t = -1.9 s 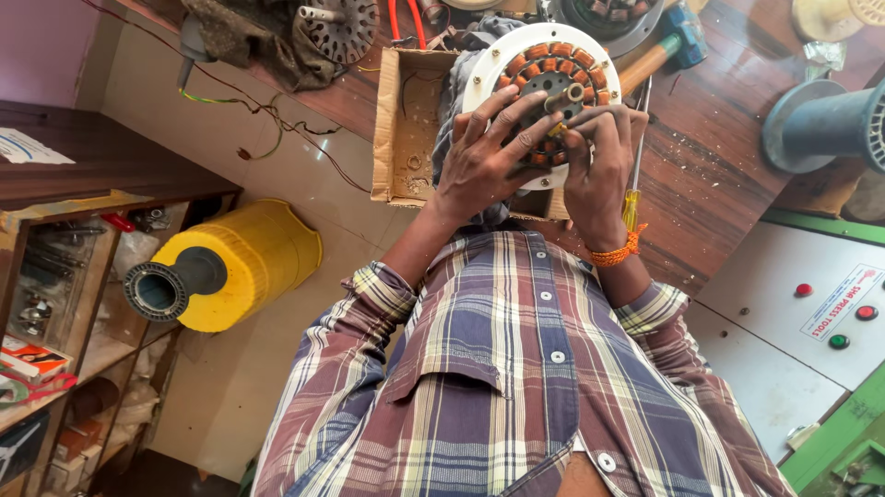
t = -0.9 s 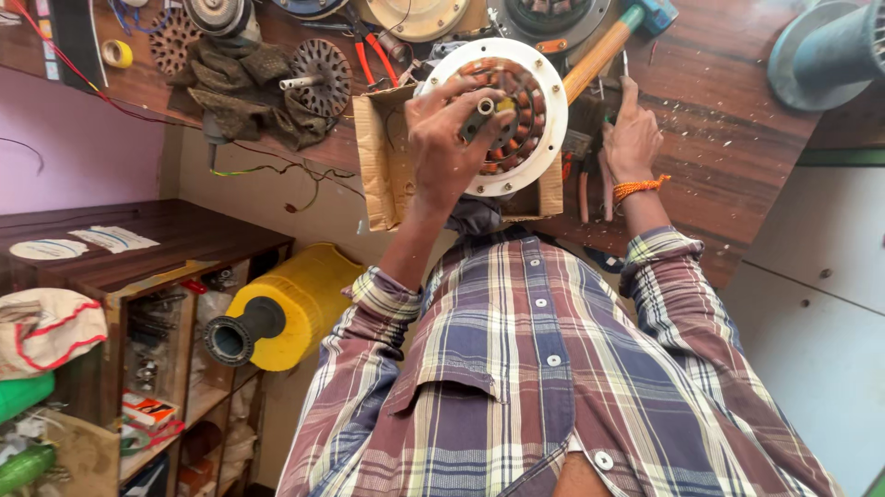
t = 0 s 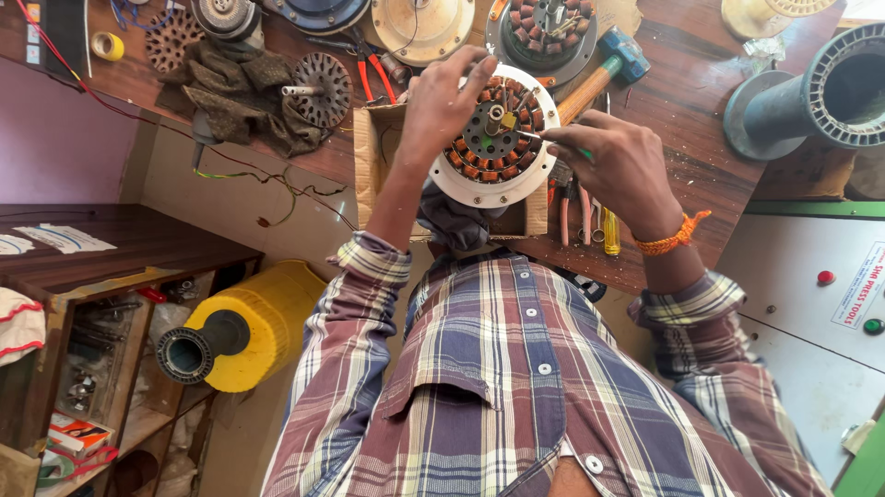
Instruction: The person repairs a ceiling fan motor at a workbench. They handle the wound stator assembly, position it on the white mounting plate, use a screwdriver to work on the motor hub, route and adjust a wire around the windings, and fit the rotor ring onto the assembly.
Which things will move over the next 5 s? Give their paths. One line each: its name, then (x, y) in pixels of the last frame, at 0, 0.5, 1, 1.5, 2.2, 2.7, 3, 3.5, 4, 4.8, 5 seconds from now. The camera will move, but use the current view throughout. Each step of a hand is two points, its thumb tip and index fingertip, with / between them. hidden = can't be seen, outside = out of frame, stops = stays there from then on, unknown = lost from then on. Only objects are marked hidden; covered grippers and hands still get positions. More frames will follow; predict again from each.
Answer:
copper-wound stator with shaft: (492, 128) (501, 142) (493, 136) (499, 134) (501, 141) (496, 137) (484, 131) (474, 139) (484, 141) stops
green-handled screwdriver: (574, 149) (545, 154) (551, 155) (566, 150) (597, 158) (638, 156) (625, 170) (621, 176) stops
small yellow wire connector: (509, 120) (509, 120) (509, 120) (509, 120) (509, 120) (509, 120) (504, 134) (494, 141) (495, 145) (502, 146) (505, 147)
left hand: (496, 56)/(490, 52) (525, 75)/(537, 27) (535, 72)/outside (507, 53)/(500, 45) (527, 73)/(545, 37) (461, 105)/(460, 107) (521, 168)/(515, 125) (483, 157)/(484, 145) (430, 148)/(432, 143) (539, 178)/(506, 126) (529, 197)/(502, 140)
right hand: (548, 148)/(545, 134) (549, 165)/(540, 148) (549, 158)/(537, 137) (548, 145)/(543, 123) (598, 156)/(602, 150) (648, 137)/(639, 146) (626, 154)/(632, 149) (634, 143)/(626, 141) (577, 137)/(575, 129) (517, 144)/(515, 129) (517, 143)/(520, 135)

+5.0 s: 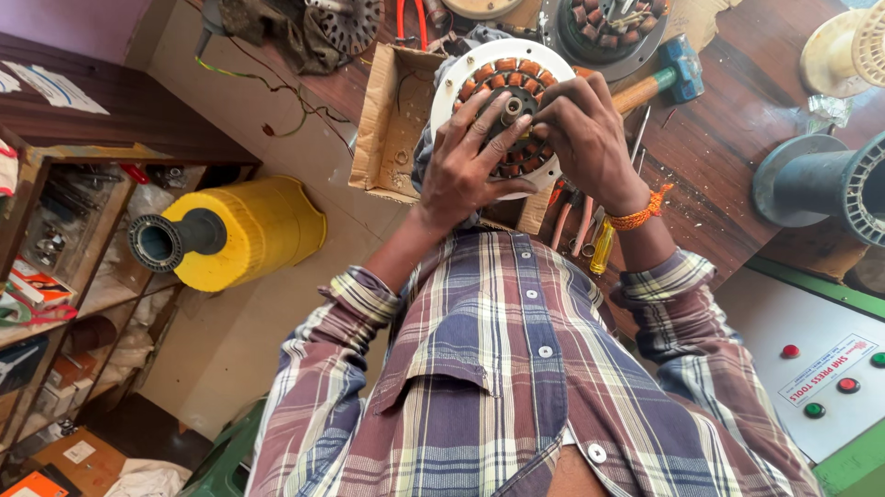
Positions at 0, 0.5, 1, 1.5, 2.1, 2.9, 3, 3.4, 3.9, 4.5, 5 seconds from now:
copper-wound stator with shaft: (509, 115) (510, 116) (512, 118) (512, 118) (512, 118) (512, 118) (512, 118) (512, 118) (512, 118) (528, 134) (529, 137)
red-handled cutting pliers: (411, 18) (411, 18) (411, 18) (411, 18) (416, 8) outside outside (514, 160) (552, 223) (577, 281) (592, 270)
left hand: (531, 186)/(521, 119) (511, 189)/(488, 132) (341, 126)/(320, 113) (402, 131)/(409, 132) outside outside outside (496, 174)/(507, 142) (514, 215)/(541, 178) (507, 100)/(506, 46) (512, 111)/(508, 71)
right hand: (535, 127)/(540, 119) (560, 130)/(570, 114) (578, 215)/(581, 214) (639, 196)/(636, 205) (610, 245)/(610, 240) (621, 265)/(618, 260) (618, 261)/(610, 251) (509, 188)/(529, 157) (545, 243)/(531, 211) (539, 306)/(566, 259) (561, 324)/(573, 263)

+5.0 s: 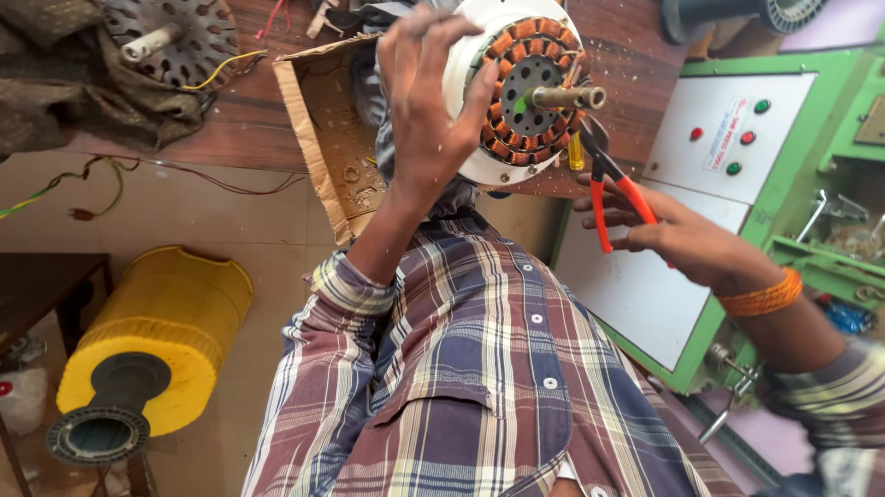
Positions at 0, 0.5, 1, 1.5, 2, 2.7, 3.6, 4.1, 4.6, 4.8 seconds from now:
copper-wound stator with shaft: (528, 94) (533, 94) (537, 91) (538, 90) (518, 90) (519, 70) (517, 63) (501, 52) stops
red-handled cutting pliers: (608, 179) (615, 173) (620, 165) (623, 156) (763, 104) (683, 153) stops
small yellow wire connector: (555, 94) (555, 94) (555, 94) (555, 94) (555, 94) (555, 94) (592, 38) (576, 44) (601, 35) (588, 25)
left hand: (492, 73)/(475, 31) (493, 69)/(497, 26) (500, 70)/(504, 24) (504, 72)/(500, 24) (474, 60)/(473, 17) (482, 87)/(469, 51) (500, 89)/(476, 28) (554, 75)/(552, 55) (562, 65)/(552, 44) (567, 61)/(560, 39)
right hand: (621, 243)/(586, 182) (638, 234)/(603, 182) (635, 219)/(603, 173) (596, 185)/(629, 194) (734, 119)/(681, 135) (579, 78)/(577, 45) (568, 27)/(537, 11) (585, 12)/(571, 9) (574, 31)/outside (565, 9)/outside

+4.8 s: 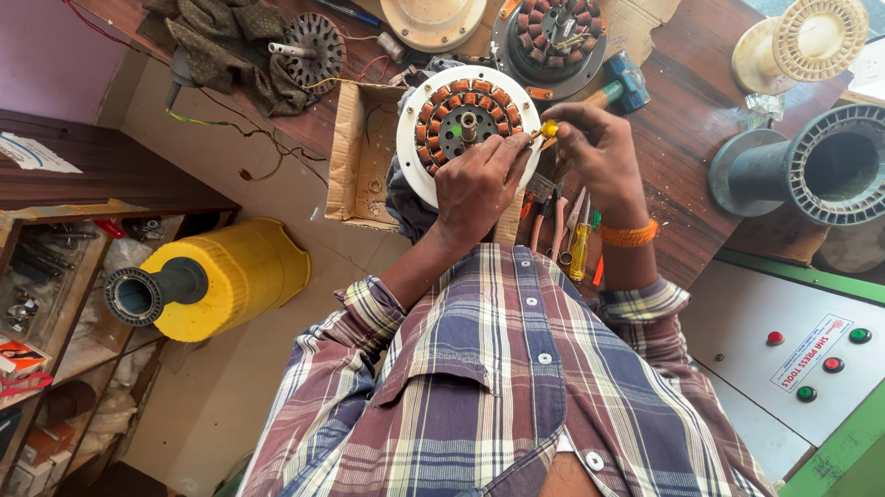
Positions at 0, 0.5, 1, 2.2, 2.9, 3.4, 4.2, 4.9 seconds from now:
small yellow wire connector: (549, 130) (552, 135) (623, 124) (608, 195) (613, 195) (610, 196) (610, 192) hidden
left hand: (534, 156)/(529, 136) (537, 150)/(538, 130) (533, 152)/(533, 140) (497, 158)/(493, 143) (450, 143)/(447, 134) (439, 157)/(442, 152) (457, 140)/(453, 115) (423, 63)/(456, 69)
right hand: (555, 124)/(546, 113) (556, 138)/(545, 124) (633, 124)/(628, 120) (622, 169)/(612, 161) (637, 169)/(628, 160) (629, 168)/(620, 162) (631, 168)/(617, 168) (620, 157)/(607, 154)

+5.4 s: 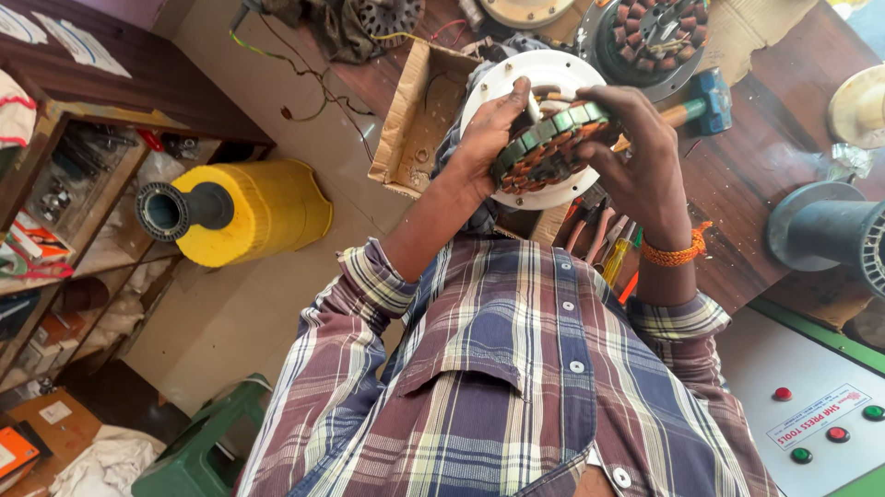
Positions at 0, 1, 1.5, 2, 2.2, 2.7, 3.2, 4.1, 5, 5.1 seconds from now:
copper-wound stator with shaft: (550, 145) (551, 134) (557, 138) (554, 135) (547, 151) (435, 134) (514, 109) (538, 133) (531, 123) (531, 123)
left hand: (521, 75)/(563, 87) (486, 92)/(530, 89) (489, 91)/(523, 94) (499, 79)/(536, 88) (504, 96)/(546, 105) (377, 92)/(414, 91) (478, 77)/(496, 66) (539, 131)/(550, 108) (272, 156)/(331, 142) (244, 173)/(303, 156)
right hand: (567, 142)/(592, 88) (564, 143)/(578, 131) (574, 150)/(584, 144) (635, 182)/(662, 151) (681, 179)/(678, 149) (659, 197)/(641, 192) (634, 197)/(627, 194) (648, 263)/(636, 260) (690, 267)/(738, 253) (697, 250)/(722, 234)

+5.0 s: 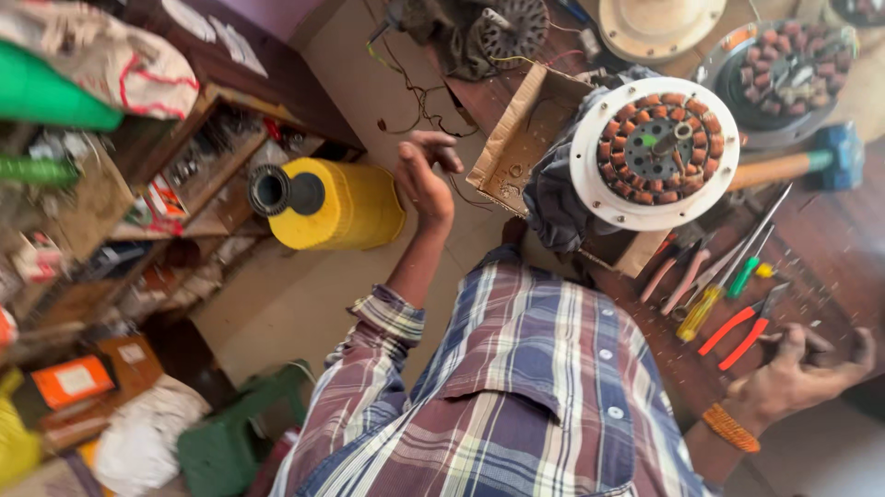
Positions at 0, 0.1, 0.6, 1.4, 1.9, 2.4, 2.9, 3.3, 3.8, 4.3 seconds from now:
copper-wound stator with shaft: (661, 148) (661, 148) (661, 148) (661, 148) (661, 148) (661, 148) (661, 148) (661, 148) (638, 150) (637, 161)
thin white wire sleeve: hidden hidden hidden hidden outside outside outside (410, 242) (524, 385) (637, 435)
left hand: (399, 146)/(447, 144) (369, 159)/(418, 153) (325, 237)/(374, 223) (325, 63)/(334, 65) outside outside outside (406, 191)/(449, 168) (600, 165)/(664, 86) (649, 191)/(727, 129)
right hand: (796, 330)/(860, 325) (809, 313)/(842, 300) (642, 257)/(630, 252) (514, 215)/(515, 209) (490, 182)/(497, 173) (424, 204)/(433, 209) (360, 123)/(376, 124) (411, 198)/(420, 191) (529, 371)/(532, 368) (647, 401)/(644, 404)

